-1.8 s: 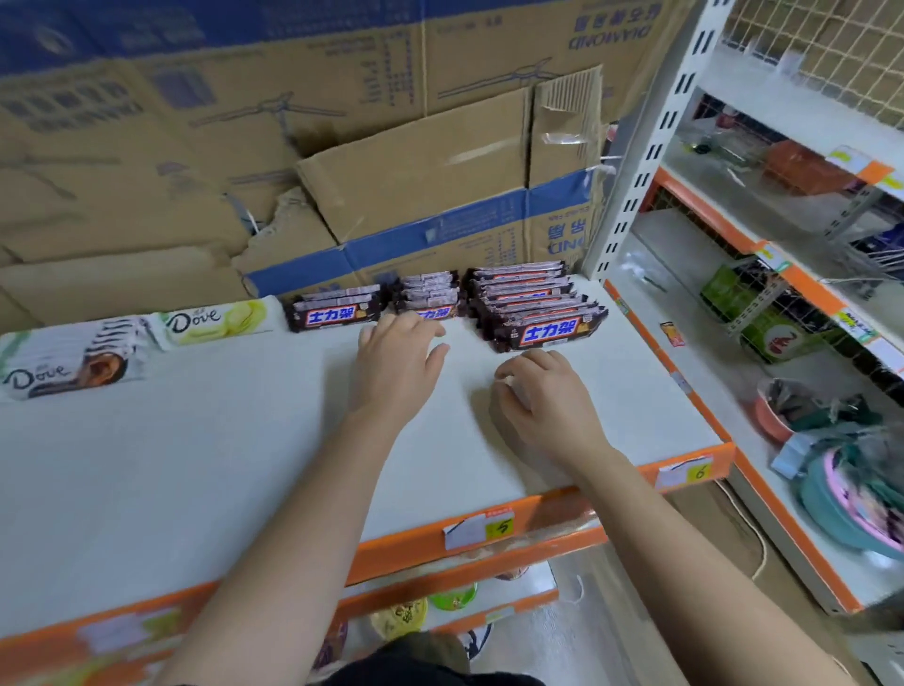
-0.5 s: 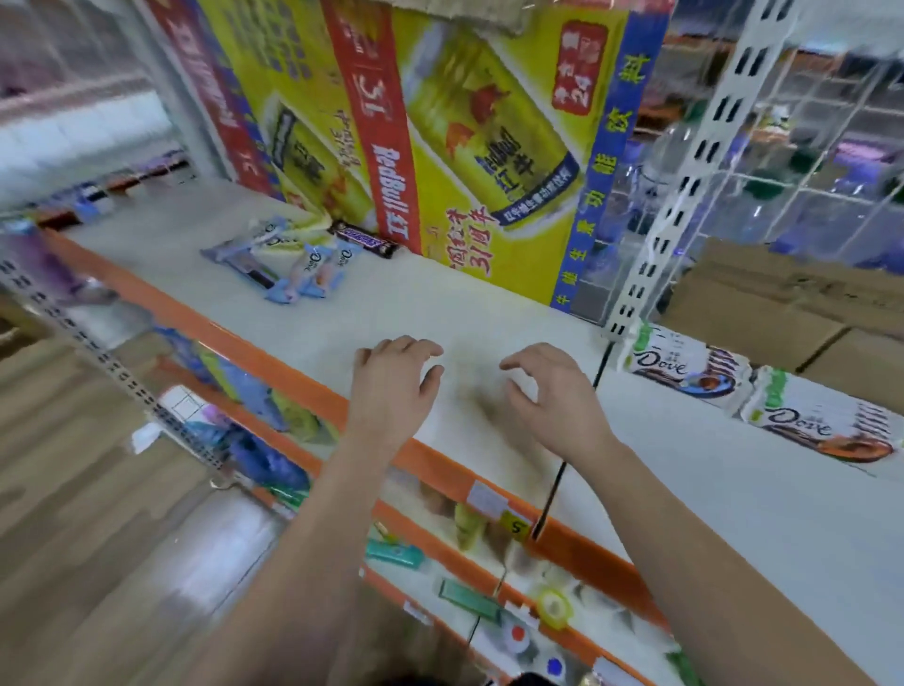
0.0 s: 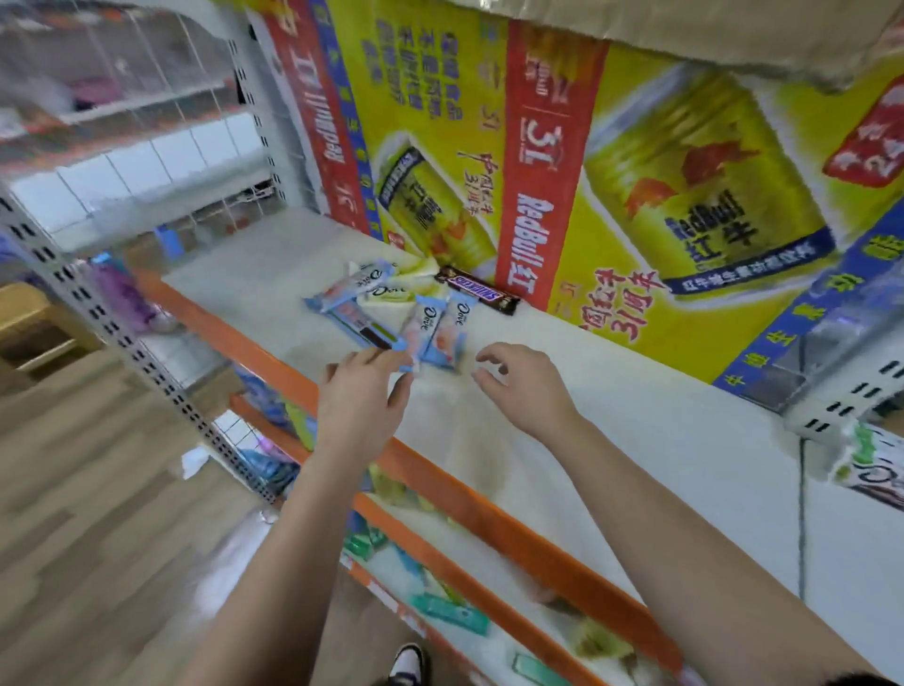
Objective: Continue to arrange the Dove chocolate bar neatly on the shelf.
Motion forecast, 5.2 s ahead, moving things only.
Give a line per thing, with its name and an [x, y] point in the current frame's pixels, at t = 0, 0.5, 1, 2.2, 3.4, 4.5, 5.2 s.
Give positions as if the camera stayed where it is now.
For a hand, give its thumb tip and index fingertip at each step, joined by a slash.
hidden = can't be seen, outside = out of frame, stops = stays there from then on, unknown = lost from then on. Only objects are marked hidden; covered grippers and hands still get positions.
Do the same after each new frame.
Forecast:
light blue Dove bar: [449, 331] [455, 332] [558, 365] [735, 399] [771, 397] hidden hidden
light blue Dove bar: [418, 331] [418, 331] [473, 357] [627, 387] [753, 409] stops
light blue Dove bar: [350, 287] [350, 287] [350, 287] [350, 287] [350, 287] [350, 287] [370, 281]
single Snickers bar: [477, 290] [477, 290] [477, 290] [477, 290] [477, 290] [471, 287] [495, 316]
left hand: [403, 374]/[406, 358] [395, 332]/[392, 326] [480, 369]/[475, 349] [648, 371]/[638, 367] [726, 392]/[720, 378] [393, 310]/[393, 306] [355, 297]/[354, 280]
right hand: [475, 370]/[478, 361] [446, 339]/[465, 308] [566, 379]/[580, 382] [791, 445]/[789, 425] [819, 504]/[798, 487] [485, 312]/[486, 303] [488, 330]/[508, 314]

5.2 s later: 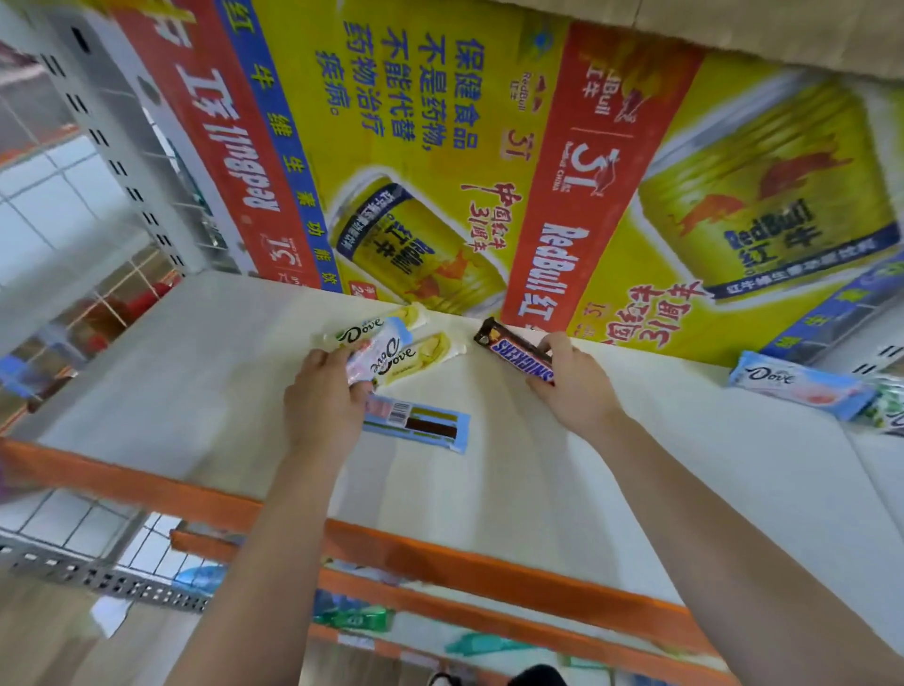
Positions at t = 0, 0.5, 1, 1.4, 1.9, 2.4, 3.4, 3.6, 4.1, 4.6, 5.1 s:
light blue Dove bar: [367, 356] [540, 355] [748, 427] [852, 436] [857, 398] [807, 392] [788, 385] stops
single Snickers bar: [520, 355] [697, 374] outside outside outside outside outside outside outside outside outside
left hand: [361, 384]/[348, 361] [541, 378]/[527, 370] [762, 460]/[757, 440] [886, 468]/[869, 458] [892, 405]/[856, 406] [835, 400]/[822, 385] outside outside outside outside outside
right hand: [530, 378]/[545, 355] [683, 407]/[707, 394] outside outside outside outside outside outside outside outside outside

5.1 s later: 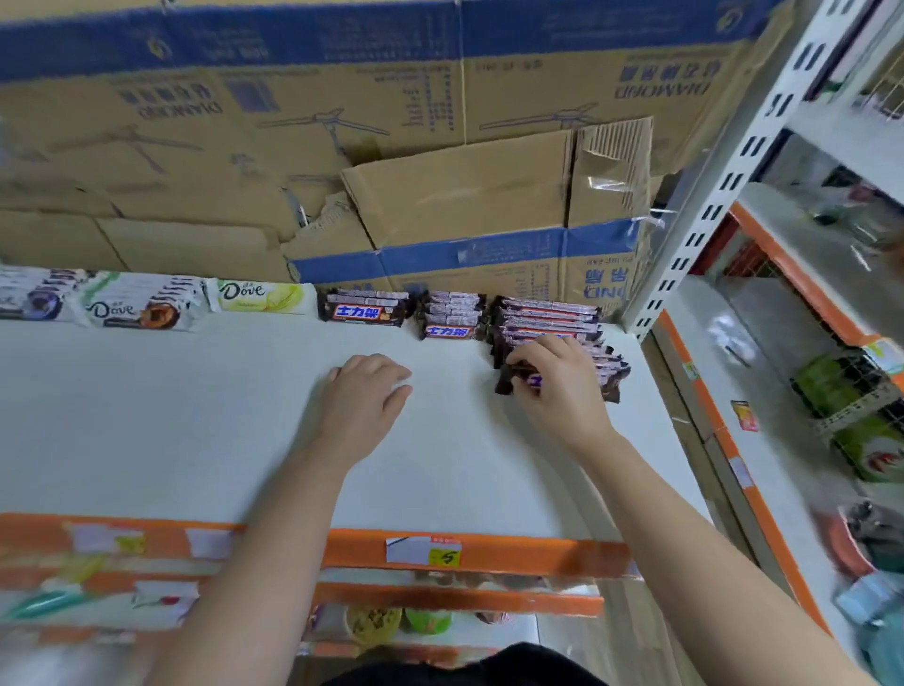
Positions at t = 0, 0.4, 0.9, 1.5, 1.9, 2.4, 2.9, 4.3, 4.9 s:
left hand: [401, 386]/[405, 376] [217, 421]/[222, 421] outside outside outside outside outside outside outside
right hand: [525, 385]/[513, 367] [324, 398]/[307, 392] outside outside outside outside outside outside outside

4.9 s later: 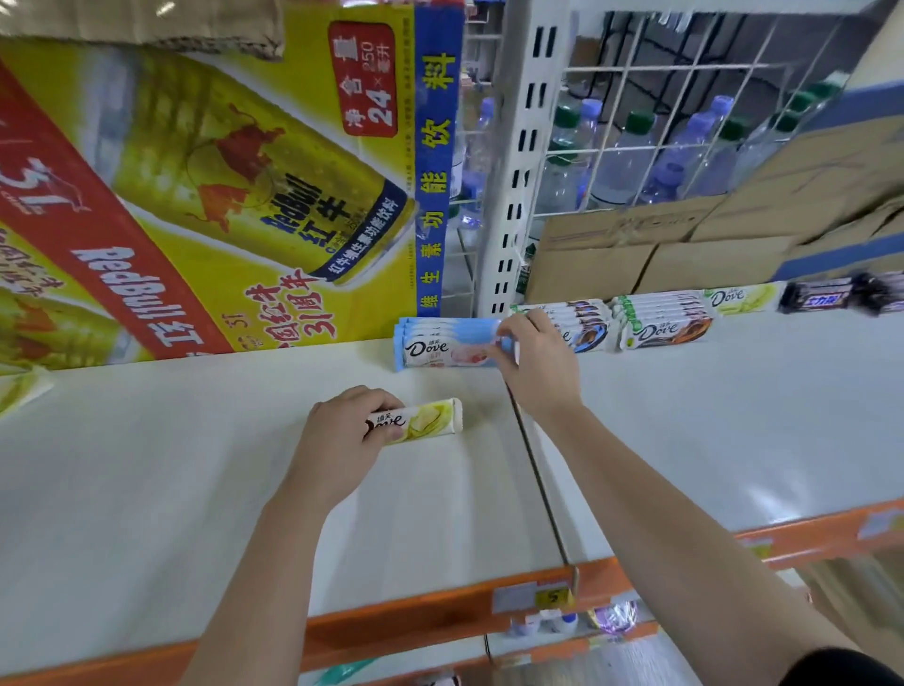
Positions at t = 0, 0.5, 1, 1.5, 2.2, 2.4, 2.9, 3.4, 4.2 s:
yellow Dove bar: [412, 421] [648, 373] [786, 308] [762, 307] [735, 304] stops
yellow Dove bar: [20, 390] [20, 390] [20, 390] [20, 390] [20, 390] [20, 390] [20, 390] [20, 390] outside
left hand: [396, 428]/[404, 415] [648, 375]/[648, 364] [787, 312]/[791, 302] [768, 309]/[768, 297] [750, 298]/[738, 293] [712, 311]/[702, 308] [381, 448]/[373, 437] [15, 524]/[8, 505] outside
right hand: [497, 346]/[503, 336] [731, 381]/[715, 380] [841, 380]/[821, 380] [838, 386]/[825, 378] [834, 379]/[814, 371] [794, 362]/[770, 361] [478, 428]/[456, 423] [159, 515]/[161, 501] [153, 507]/[152, 498]

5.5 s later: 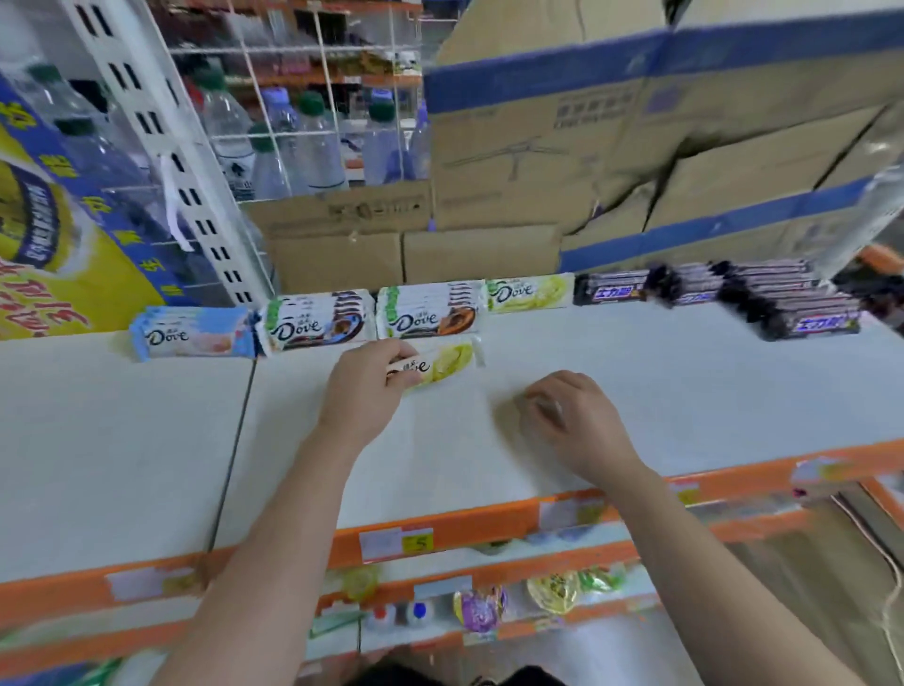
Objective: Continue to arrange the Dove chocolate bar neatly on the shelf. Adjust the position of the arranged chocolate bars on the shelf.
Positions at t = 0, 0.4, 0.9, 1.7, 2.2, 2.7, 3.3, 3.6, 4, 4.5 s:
yellow Dove bar: [431, 365] [518, 348] [554, 344] [526, 299] stops
large stack of Snickers bars: [784, 294] [784, 294] [784, 294] [784, 294] [784, 294] [784, 294] [800, 293] [793, 293] [799, 292] [804, 290]
left hand: [416, 372]/[415, 357] [506, 352]/[505, 339] [552, 344]/[551, 330] [515, 374]/[496, 367] [529, 367]/[519, 351] [740, 322]/[718, 294] [832, 336]/[766, 265] [830, 334]/[773, 254] [830, 330]/[771, 255] [836, 328]/[776, 249]
right hand: [534, 410]/[528, 403] [568, 370]/[568, 333] [575, 344]/[567, 336] [556, 289]/[563, 288] [582, 300]/[586, 288] [773, 310]/[778, 290] [855, 332]/[856, 266] [839, 334]/[841, 252] [838, 334]/[832, 251] [834, 333]/[820, 254]

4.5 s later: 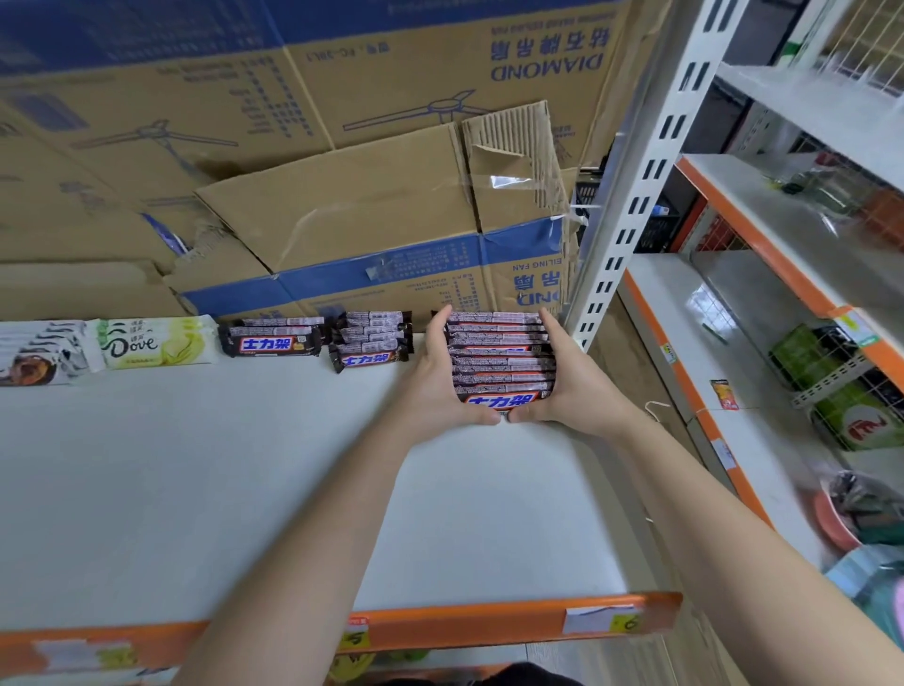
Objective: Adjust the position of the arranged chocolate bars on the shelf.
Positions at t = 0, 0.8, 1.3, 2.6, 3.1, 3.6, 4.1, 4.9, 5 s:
yellow Dove bar: [153, 344] [153, 344] [153, 344] [153, 344] [153, 344] [164, 347] [161, 341] [143, 341] [115, 341]
stack of short Snickers bars: [371, 339] [376, 336] [405, 335] stops
small stack of Snickers bars: [274, 337] [274, 337] [274, 337] [297, 335] [315, 336] [330, 336] stops
left hand: [503, 416]/[450, 304] [379, 349]/[352, 311] [395, 343]/[384, 313] [302, 344]/[281, 326] [324, 342]/[294, 324] [133, 373]/[116, 335] [127, 360]/[115, 323] [20, 373]/[0, 329] [26, 370]/[2, 330]
right hand: [502, 421]/[533, 310] [448, 389]/[480, 340] [451, 391]/[480, 347] [350, 414]/[354, 388] [348, 411]/[351, 389] [212, 373]/[215, 344] [188, 353]/[201, 321] [162, 350]/[176, 315] [115, 354]/[126, 328]

